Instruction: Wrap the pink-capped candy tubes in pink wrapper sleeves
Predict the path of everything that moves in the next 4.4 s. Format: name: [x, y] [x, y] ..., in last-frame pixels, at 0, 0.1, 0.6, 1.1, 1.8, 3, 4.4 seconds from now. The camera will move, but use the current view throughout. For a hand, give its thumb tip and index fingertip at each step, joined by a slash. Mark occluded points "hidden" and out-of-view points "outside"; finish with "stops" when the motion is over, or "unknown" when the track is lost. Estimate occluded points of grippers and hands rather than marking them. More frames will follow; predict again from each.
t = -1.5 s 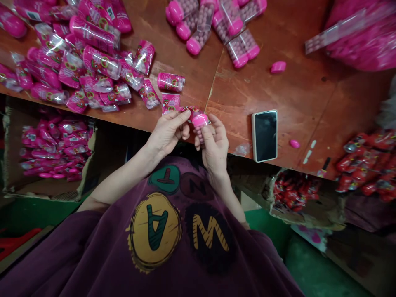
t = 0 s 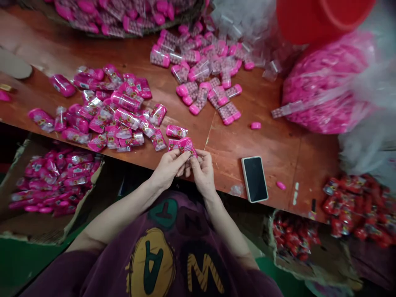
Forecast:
pink-capped candy tube: [189, 152] [183, 145] hidden hidden hidden hidden hidden
pink wrapper sleeve: [186, 145] [181, 139] hidden hidden hidden hidden hidden
pink-capped candy tube: [199, 101] [199, 101] [200, 108] [200, 137] [216, 165] [213, 180] [201, 175]
pink wrapper sleeve: [173, 144] [173, 144] [173, 144] [174, 147] [201, 167] [197, 165] [196, 162]
left hand: [196, 151]/[190, 160] [190, 141]/[184, 152] [164, 138]/[170, 139] [177, 161]/[182, 155] [201, 169]/[197, 168] [197, 157]/[189, 170] [205, 168]/[198, 178]
right hand: [191, 158]/[193, 155] [186, 150]/[187, 145] [197, 109]/[197, 108] [196, 142]/[198, 133] [204, 164]/[210, 157] [217, 174]/[213, 174] [200, 176]/[204, 163]

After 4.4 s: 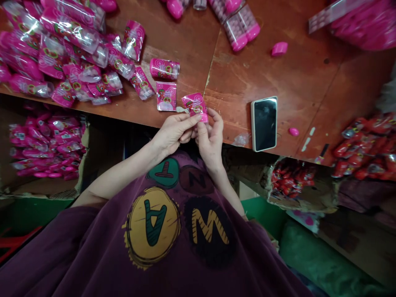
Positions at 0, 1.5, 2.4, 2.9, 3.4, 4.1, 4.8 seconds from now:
pink-capped candy tube: [202, 122] [196, 119] [186, 111] [181, 102] hidden hidden hidden
pink wrapper sleeve: [194, 105] [190, 100] [183, 104] [179, 97] hidden hidden hidden
pink-capped candy tube: [200, 3] [200, 3] [200, 3] [200, 3] outside [209, 61] [214, 114]
pink wrapper sleeve: [166, 97] [166, 97] [166, 97] [166, 97] [166, 97] [167, 94] [193, 121]
left hand: [207, 110]/[198, 126] [204, 106]/[195, 122] [195, 108]/[190, 122] [191, 102]/[185, 118] [78, 43]/[104, 46] [170, 111]/[177, 107] [197, 120]/[190, 126]
right hand: [200, 121]/[205, 108] [195, 127]/[203, 108] [190, 119]/[193, 112] [184, 113]/[188, 108] [201, 8]/[192, 5] [204, 67]/[207, 47] [199, 115]/[209, 106]

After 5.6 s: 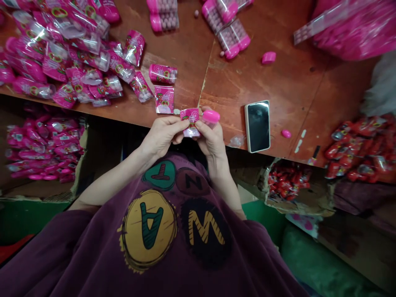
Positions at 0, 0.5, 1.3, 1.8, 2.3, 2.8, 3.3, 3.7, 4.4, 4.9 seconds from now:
pink-capped candy tube: [210, 120] [206, 126] [197, 127] [196, 127] [197, 129] [199, 129] [193, 130] [192, 133] [191, 131] [192, 126]
pink wrapper sleeve: [191, 122] [180, 109] [179, 109] [177, 110] [177, 109] [177, 109] [180, 110] [178, 111] [180, 110] [182, 101]
left hand: [193, 119]/[184, 130] [185, 101]/[174, 118] [180, 104]/[177, 113] [177, 102]/[173, 115] [177, 102]/[172, 115] [178, 101]/[171, 116] [179, 102]/[174, 118] [179, 101]/[174, 121] [196, 110]/[188, 129] [191, 106]/[188, 130]
right hand: [196, 119]/[201, 115] [212, 110]/[200, 124] [204, 123]/[197, 109] [197, 124]/[198, 114] [205, 121]/[195, 117] [205, 117]/[197, 119] [199, 123]/[199, 117] [198, 127]/[199, 121] [195, 125]/[194, 119] [194, 128]/[193, 118]

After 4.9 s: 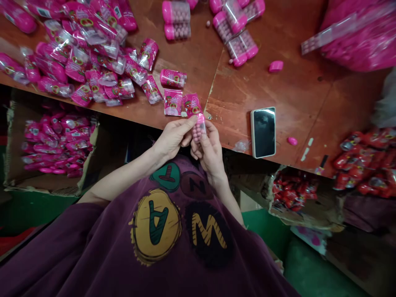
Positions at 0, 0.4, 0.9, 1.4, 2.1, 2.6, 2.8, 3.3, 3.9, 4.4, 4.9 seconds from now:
pink-capped candy tube: [199, 129] [194, 128] [192, 123] [140, 60] hidden hidden hidden hidden hidden hidden hidden
pink wrapper sleeve: [191, 105] [188, 108] [190, 117] [139, 56] hidden hidden hidden hidden hidden hidden hidden
bunch of candy tubes in pink sleeves: [84, 56] [84, 56] [84, 56] [84, 56] [92, 47] [56, 38] [46, 36] [44, 62] [41, 19] [69, 48] [71, 113]
left hand: [199, 109]/[195, 132] [200, 114]/[195, 129] [198, 117]/[192, 131] [154, 68]/[149, 89] [131, 77]/[99, 37] [85, 60]/[47, 27] [67, 69]/[32, 44] [27, 119]/[14, 112] outside [26, 13]/outside [28, 119]/[25, 117]
right hand: [201, 131]/[200, 121] [196, 131]/[199, 119] [194, 129]/[198, 116] [188, 113]/[190, 103] [133, 90]/[132, 50] [100, 86]/[86, 42] [91, 92]/[71, 50] [58, 123]/[45, 110] outside [56, 33]/[60, 10] [32, 118]/[25, 103]

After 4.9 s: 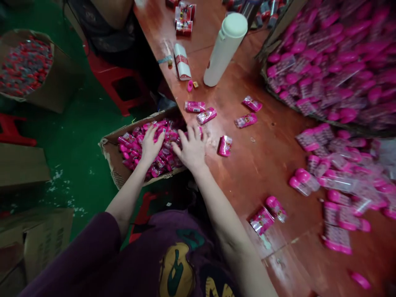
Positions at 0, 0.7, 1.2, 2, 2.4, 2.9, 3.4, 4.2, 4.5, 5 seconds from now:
candy tube in pink sleeve: [277, 209] [277, 209] [277, 209] [277, 209] [277, 209] [277, 209] [277, 209] [277, 209] [277, 209] [282, 198]
bunch of candy tubes in pink sleeves: [176, 139] [156, 143] [156, 143] [151, 148] [154, 147] [154, 146] [154, 143] [153, 145] [147, 149] [147, 149]
left hand: [164, 132]/[162, 126] [233, 149]/[235, 129] [190, 139]/[181, 120] [153, 168]/[145, 154] [151, 166]/[143, 149] [164, 140]/[164, 129] [186, 133]/[183, 118] [158, 150]/[151, 135] [195, 177]/[195, 163] [249, 224]/[252, 219]
right hand: [173, 142]/[178, 130] [239, 111]/[240, 104] [185, 123]/[183, 113] [159, 165]/[162, 147] [176, 149]/[179, 135] [179, 151]/[181, 139] [189, 196]/[185, 191] [206, 224]/[201, 215] [262, 232]/[267, 221] [280, 197]/[282, 190]

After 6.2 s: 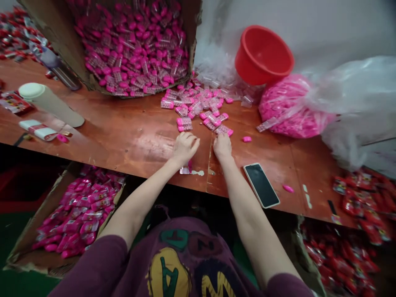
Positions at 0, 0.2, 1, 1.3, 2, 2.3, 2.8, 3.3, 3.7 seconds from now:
clear tube of pink candies: hidden hidden [198, 117] [198, 122] [196, 128] [197, 129] [200, 129] [194, 131] [196, 129]
left hand: [197, 139]/[197, 142] [197, 125]/[198, 124] [194, 117]/[191, 117] [199, 123]/[198, 125] [191, 117]/[191, 115] [195, 128]/[202, 125] [199, 131]/[203, 128] [198, 133]/[202, 132] [204, 131]/[205, 131]
right hand: [217, 138]/[216, 136] [211, 132]/[208, 129] [197, 131]/[192, 132] [212, 123]/[210, 127] [205, 108]/[208, 114] [202, 121]/[206, 126] [207, 124]/[199, 122] [201, 124]/[195, 122] [202, 123]/[197, 120]

